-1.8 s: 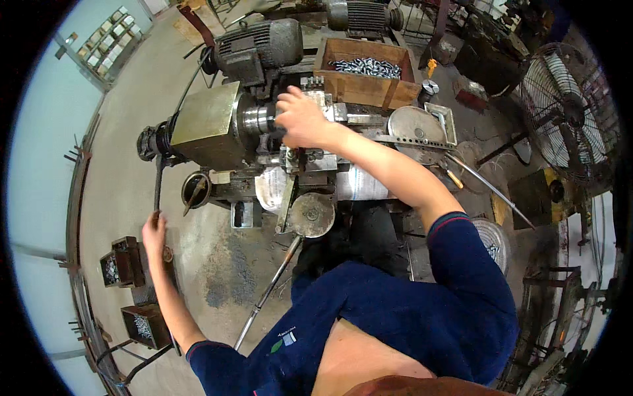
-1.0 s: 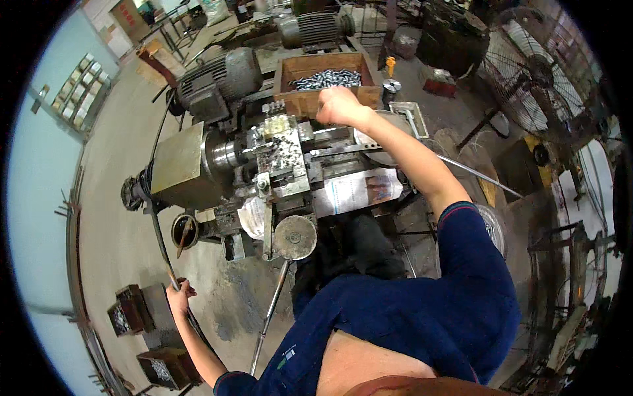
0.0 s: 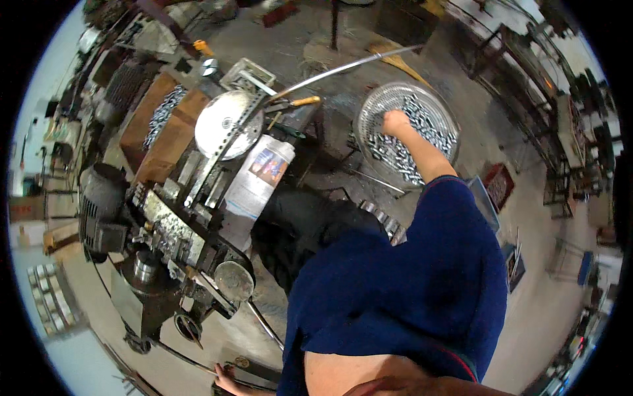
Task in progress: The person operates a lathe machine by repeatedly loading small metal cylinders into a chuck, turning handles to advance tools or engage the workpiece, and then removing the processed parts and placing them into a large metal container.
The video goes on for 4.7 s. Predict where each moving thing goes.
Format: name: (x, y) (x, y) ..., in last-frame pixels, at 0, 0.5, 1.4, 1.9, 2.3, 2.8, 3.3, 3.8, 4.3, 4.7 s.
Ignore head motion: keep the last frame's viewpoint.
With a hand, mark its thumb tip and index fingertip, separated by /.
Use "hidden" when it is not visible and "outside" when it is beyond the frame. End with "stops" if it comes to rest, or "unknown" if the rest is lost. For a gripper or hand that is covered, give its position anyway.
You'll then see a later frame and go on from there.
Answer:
long curved clamping lever: (202, 365) (195, 365) (224, 394) (224, 394) (221, 372) (219, 381) (220, 373) (203, 378) (215, 380) (215, 380)
small metal cylinder: hidden (342, 122) (208, 258) (157, 232) hidden hidden hidden (155, 233) (156, 245) (156, 245)
left hand: (213, 364)/(220, 366) (218, 360)/(205, 360) (199, 287)/(209, 284) (189, 365)/(186, 360) (238, 367)/(237, 371) (233, 387)/(232, 387) (238, 381)/(235, 381) (214, 385)/(206, 385) (229, 314)/(224, 309) (244, 330)/(239, 329)
right hand: (388, 127)/(389, 123) (345, 132)/(346, 125) (231, 286)/(211, 287) (166, 252)/(159, 246) (168, 250)/(161, 244) (169, 243)/(162, 240) (166, 245)/(161, 240) (167, 254)/(153, 254) (283, 127)/(270, 121) (353, 74)/(352, 65)

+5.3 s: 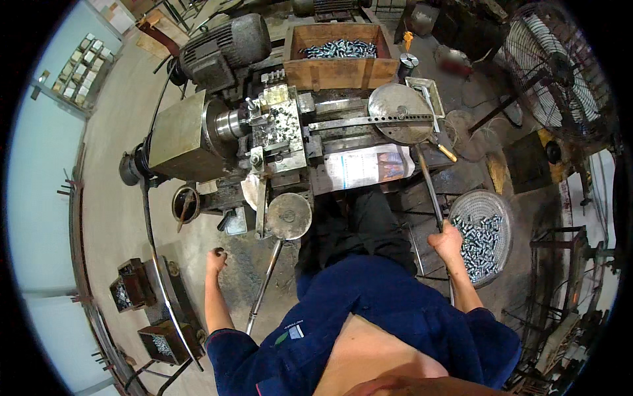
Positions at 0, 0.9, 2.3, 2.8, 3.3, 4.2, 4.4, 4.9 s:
long curved clamping lever: (155, 261) (155, 261) (154, 260) (173, 257) (168, 252) (155, 238) (155, 239) (162, 244)
straight steel feed lever: (439, 218) (480, 153) (488, 156) stops
small metal cylinder: (244, 121) (244, 121) (244, 121) (273, 106) (307, 92) hidden hidden hidden
left hand: (225, 254)/(223, 249) (234, 218)/(228, 225) (159, 269)/(158, 278) (189, 267)/(184, 274) (183, 260)/(183, 264) (168, 249)/(170, 252) (167, 251)/(168, 255) (176, 260)/(161, 247)
right hand: (435, 236)/(443, 230) (481, 156)/(484, 154) (251, 137)/(252, 130) (249, 137)/(250, 128) (307, 90)/(315, 82) (473, 231)/(475, 231) (472, 222)/(475, 222) (467, 214)/(470, 213)

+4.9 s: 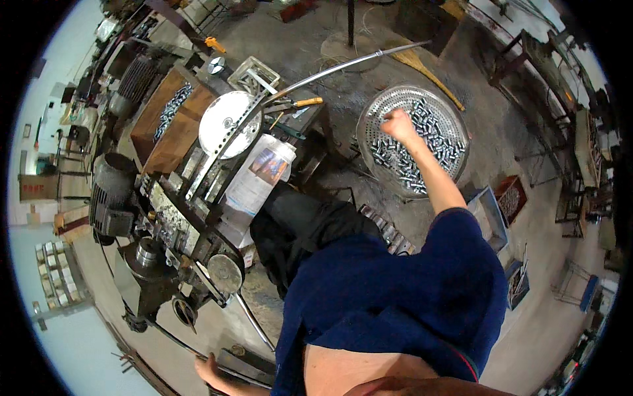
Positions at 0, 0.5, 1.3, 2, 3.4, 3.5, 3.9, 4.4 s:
long curved clamping lever: (193, 351) (205, 385) (205, 385) (197, 368) (207, 371) stops
straight steel feed lever: (351, 62) (351, 62) (351, 62) (351, 62) (351, 62) (351, 62) (352, 63) (355, 144)
small metal cylinder: (386, 119) (219, 246) (204, 259) hidden (151, 240) stops
left hand: (211, 354)/(196, 353) (209, 270)/(212, 268) (187, 289)/(200, 288) (201, 362)/(193, 362) (226, 303)/(221, 305) (230, 298)/(223, 299) (223, 311)/(217, 309) (248, 326)/(247, 322)
right hand: (382, 126)/(386, 122) (240, 277)/(213, 273) (206, 283)/(193, 290) (163, 238)/(158, 234) (179, 198)/(160, 198) (208, 166)/(191, 163) (356, 73)/(352, 59) (371, 161)/(375, 151)

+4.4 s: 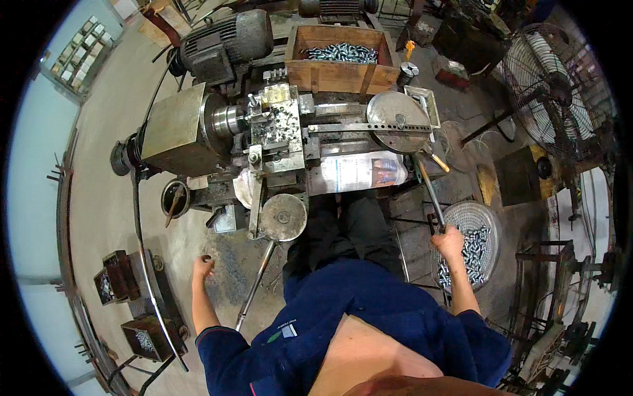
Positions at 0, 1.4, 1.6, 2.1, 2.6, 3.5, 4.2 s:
long curved clamping lever: (143, 263) (143, 263) (143, 263) (142, 263) (161, 253) (144, 240) (151, 239)
straight steel feed lever: (440, 218) (479, 167) stops
left hand: (212, 261)/(211, 257) (221, 222)/(214, 223) (216, 228)/(211, 226) (140, 273)/(142, 279) (178, 272)/(175, 280) (157, 249)/(159, 254) (168, 257)/(153, 250)
right hand: (438, 238)/(445, 234) (467, 166)/(475, 153) (419, 141)/(421, 122) (244, 138)/(244, 129) (249, 132)/(252, 125) (417, 201)/(423, 189) (450, 226)/(452, 223)

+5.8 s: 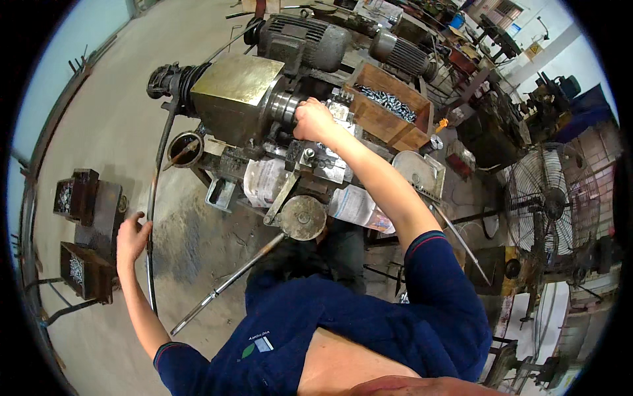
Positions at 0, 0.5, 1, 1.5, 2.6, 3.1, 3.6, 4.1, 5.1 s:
long curved clamping lever: (151, 203) (117, 189) (127, 198) (127, 198) (127, 198) (127, 198) (127, 198) (127, 198) (151, 183)
straight steel feed lever: (463, 244) (463, 244) (463, 244) (464, 245) (408, 271) (456, 246) (465, 239) stops
small metal cylinder: (298, 112) (298, 112) (298, 113) (298, 113) (298, 113) (298, 113) (298, 113) (298, 113) (360, 126)
left hand: (150, 223)/(143, 212) (109, 207)/(107, 205) (194, 196)/(187, 190) (202, 192)/(199, 183) (196, 218)/(196, 213) (196, 198)/(190, 190) (221, 195)/(211, 202) (206, 196)/(203, 193) (160, 200)/(158, 203)
right hand: (301, 130)/(303, 122) (297, 126)/(303, 118) (371, 157)/(367, 142) (446, 240)/(454, 228) (399, 282)/(405, 280) (452, 247)/(458, 249) (424, 244)/(437, 232) (375, 162)/(377, 144) (365, 129)/(368, 127)

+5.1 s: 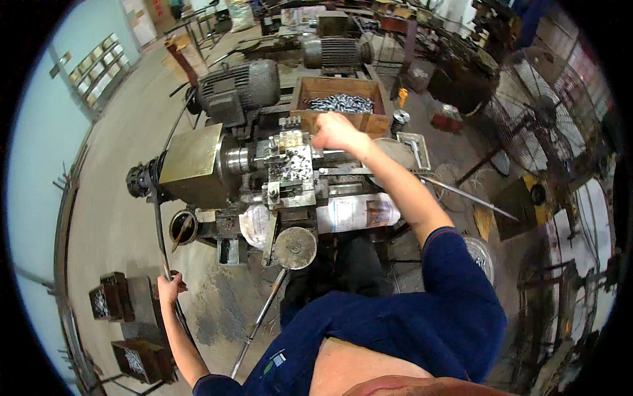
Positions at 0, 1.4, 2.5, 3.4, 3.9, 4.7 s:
long curved clamping lever: (165, 262) (164, 252) (173, 301) (153, 281) (148, 276) (148, 276)
small metal cylinder: hidden (438, 248) (272, 218) (261, 173) (258, 156) (258, 156)
left hand: (179, 273)/(179, 275) (167, 268)/(155, 263) (266, 233)/(265, 230) (156, 306)/(151, 303) (189, 260)/(183, 258) (209, 279)/(205, 274)
right hand: (320, 143)/(323, 139) (434, 254)/(437, 248) (292, 226)/(282, 221) (267, 166)/(267, 161) (299, 165)/(289, 152) (466, 209)/(471, 202)

